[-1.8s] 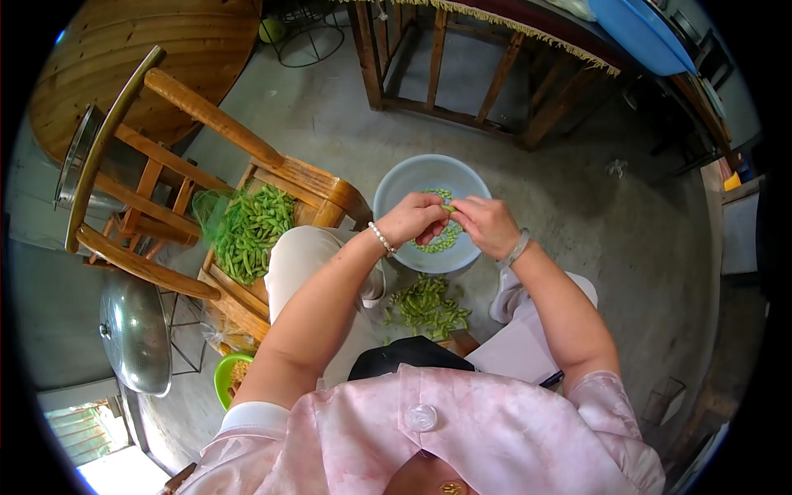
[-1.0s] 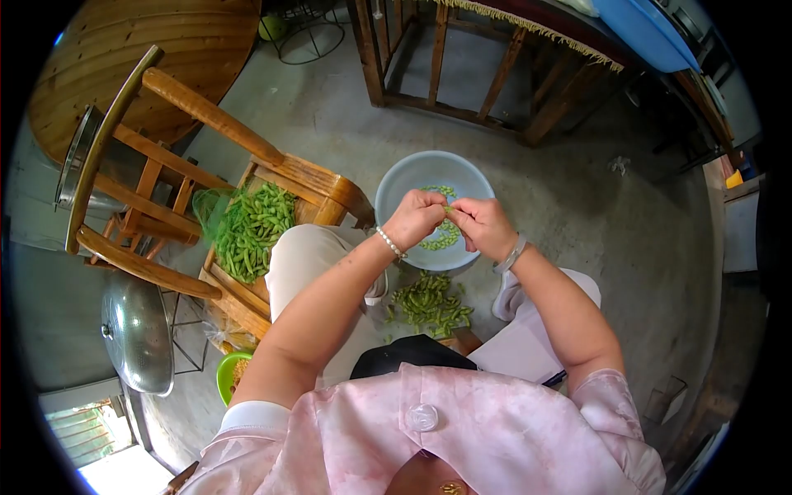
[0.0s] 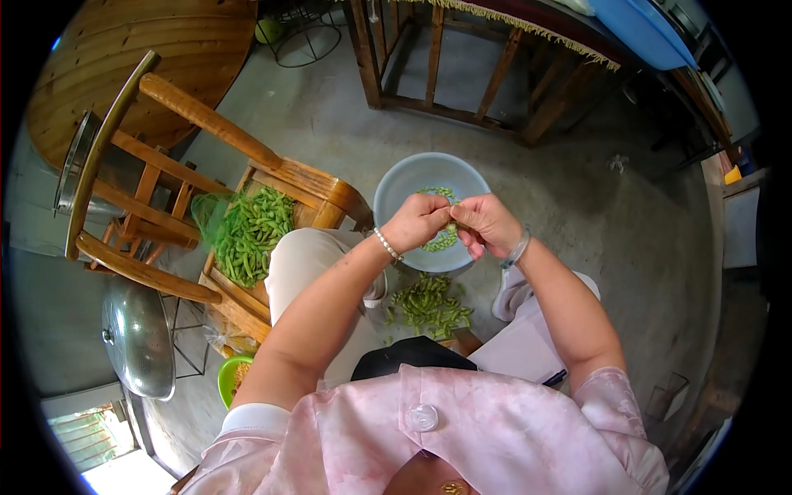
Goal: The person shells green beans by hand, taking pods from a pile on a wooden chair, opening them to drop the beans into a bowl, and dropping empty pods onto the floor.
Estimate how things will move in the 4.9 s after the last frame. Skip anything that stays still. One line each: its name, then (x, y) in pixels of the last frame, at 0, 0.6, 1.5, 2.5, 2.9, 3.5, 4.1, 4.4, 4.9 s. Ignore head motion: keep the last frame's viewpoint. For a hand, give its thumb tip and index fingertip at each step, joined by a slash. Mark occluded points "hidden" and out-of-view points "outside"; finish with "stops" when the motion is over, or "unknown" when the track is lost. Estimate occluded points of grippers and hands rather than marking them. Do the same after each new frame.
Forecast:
green bean pod: (452, 220) (444, 201) hidden hidden hidden hidden hidden hidden hidden
green bean pod: hidden hidden hidden (340, 182) (449, 212) (451, 208) (450, 204) (450, 205) (456, 210)
left hand: (452, 210)/(447, 226) (435, 198)/(432, 203) (336, 192)/(328, 193) (339, 175)/(341, 177) (443, 215)/(443, 213) (447, 211)/(444, 215) stops
right hand: (456, 205)/(455, 227) (454, 208)/(444, 203) (473, 192)/(466, 189) (463, 199)/(456, 198) (459, 203)/(451, 203) (458, 211)/(454, 204) (456, 212)/(458, 206) (455, 214)/(458, 209) (460, 199)/(460, 221)

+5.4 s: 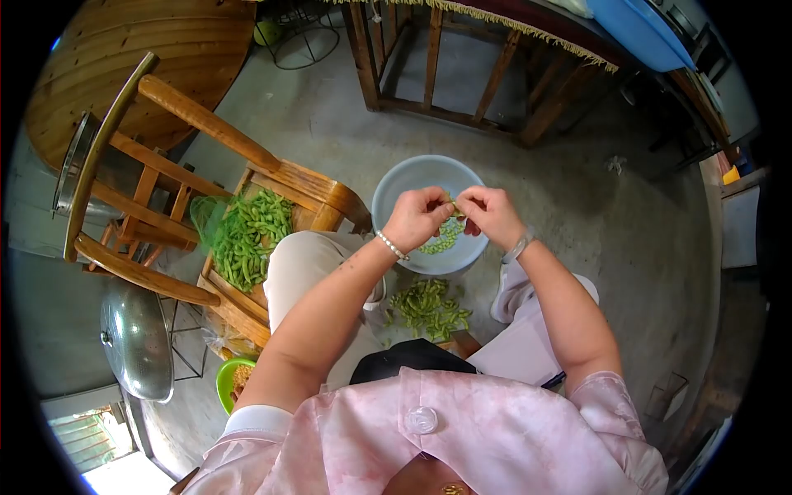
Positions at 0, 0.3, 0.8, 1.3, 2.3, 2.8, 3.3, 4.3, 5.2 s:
green bean pod: (454, 208) (451, 207) (459, 264) hidden hidden hidden hidden hidden hidden
green bean pod: hidden hidden hidden hidden hidden hidden (282, 214) (450, 208) (446, 218)
left hand: (452, 207)/(449, 212) (450, 207)/(447, 216) (452, 258)/(446, 256) (429, 295)/(431, 293) (265, 233)/(259, 225) (267, 234)/(265, 231) (275, 207)/(278, 208) (443, 210)/(443, 223) (443, 220)/(442, 229)
right hand: (460, 201)/(459, 211) (457, 215)/(456, 205) (466, 196)/(460, 203) (470, 200)/(465, 196) (469, 202)/(463, 200) (466, 203)/(460, 203) (462, 206)/(456, 207) (459, 214)/(453, 202) (449, 228)/(462, 225)

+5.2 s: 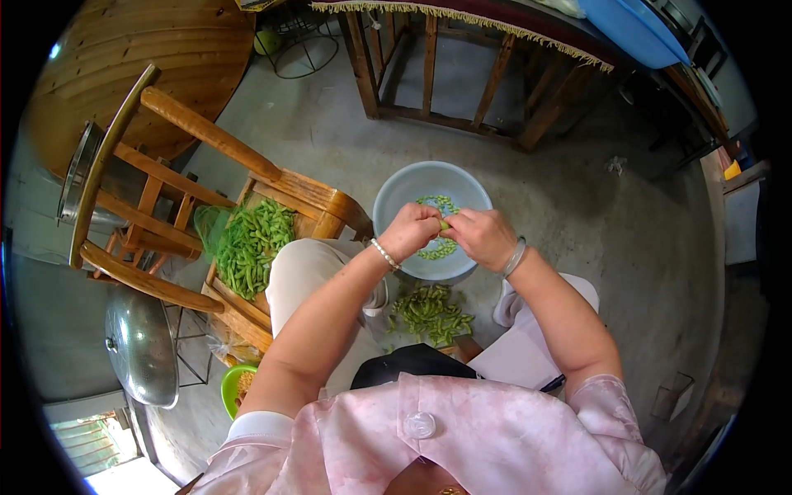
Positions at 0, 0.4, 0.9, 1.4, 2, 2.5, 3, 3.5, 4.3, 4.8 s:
green bean pod: hidden hidden hidden hidden hidden hidden hidden hidden (362, 215) (445, 221)
left hand: (439, 225)/(439, 235) (437, 229)/(437, 236) (446, 225)/(442, 237) (440, 217)/(436, 232) (444, 222)/(438, 237) (437, 306)/(431, 301) (297, 211)/(289, 220) (272, 237)/(265, 235) (355, 213)/(356, 207) (438, 219)/(434, 220)
right hand: (445, 234)/(459, 231) (445, 237)/(456, 233) (452, 211)/(454, 236) (449, 222)/(447, 216) (455, 209)/(448, 215) (467, 206)/(462, 199) (471, 200)/(465, 197) (465, 207)/(457, 205) (458, 211)/(452, 209) (444, 227)/(441, 213)

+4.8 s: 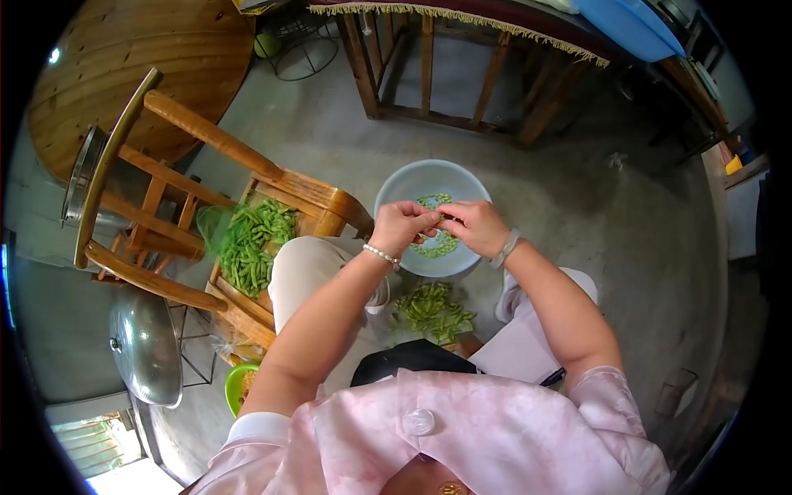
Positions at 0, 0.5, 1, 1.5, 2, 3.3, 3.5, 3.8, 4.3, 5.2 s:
green bean pod: (442, 217) (438, 212) (438, 214) (442, 217) (441, 222) (439, 290) hidden hidden hidden hidden
left hand: (434, 214)/(432, 215) (437, 217)/(437, 230) (433, 220)/(433, 227) (435, 222)/(434, 226) (433, 214)/(427, 227) (432, 294)/(426, 286) (416, 260)/(405, 251) (271, 243)/(263, 239) (249, 242)/(250, 241) (318, 197)/(317, 183)
right hand: (441, 222)/(438, 208) (447, 219)/(439, 210) (444, 222)/(438, 215) (448, 211)/(440, 219) (445, 217)/(434, 207) (456, 212)/(452, 209) (457, 212)/(453, 211) (457, 215)/(451, 212) (454, 222)/(450, 220) (453, 221)/(449, 219)

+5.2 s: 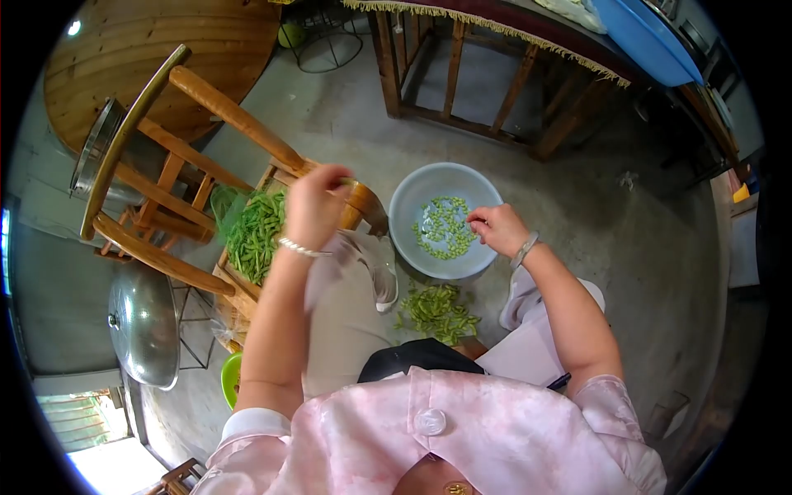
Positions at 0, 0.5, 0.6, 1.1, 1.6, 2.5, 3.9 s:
green bean pod: (348, 182) (456, 222) (457, 226) (458, 220) (459, 224) (460, 221) hidden
left hand: (347, 187)/(347, 174) (452, 225)/(455, 206) (453, 226)/(458, 207) (459, 225)/(456, 234) (454, 225)/(457, 232) (454, 216)/(446, 228) (432, 284)/(430, 279)
right hand: (474, 223)/(469, 221) (466, 227)/(459, 216) (464, 232)/(459, 221) (467, 228)/(466, 219) (462, 233)/(467, 228) (466, 223)/(459, 214) (481, 217)/(474, 211)

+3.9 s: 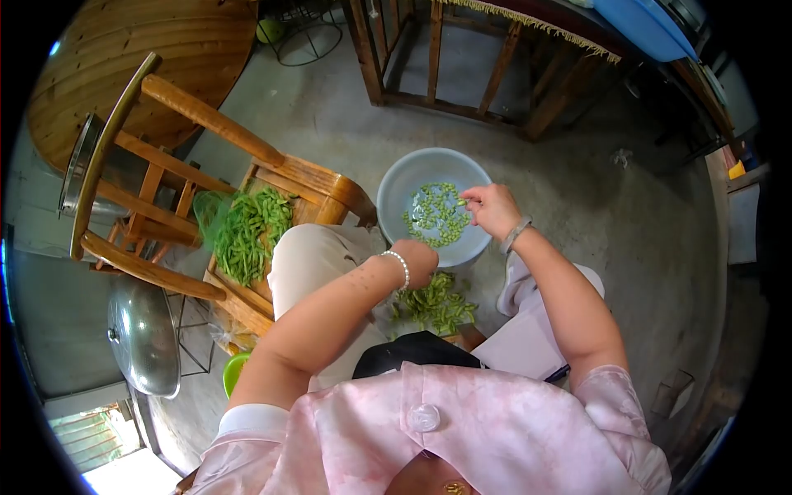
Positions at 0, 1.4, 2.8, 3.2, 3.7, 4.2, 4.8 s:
left hand: (422, 276)/(420, 271) (306, 185)/(304, 182) (445, 217)/(444, 222) (440, 216)/(442, 220) (444, 211)/(446, 217) (452, 203)/(448, 215) (441, 207)/(442, 214)
right hand: (469, 204)/(462, 197) (468, 203)/(463, 202) (452, 225)/(460, 217) (446, 225)/(463, 222) (454, 198)/(457, 222) (462, 186)/(462, 215) (451, 209)/(450, 203)

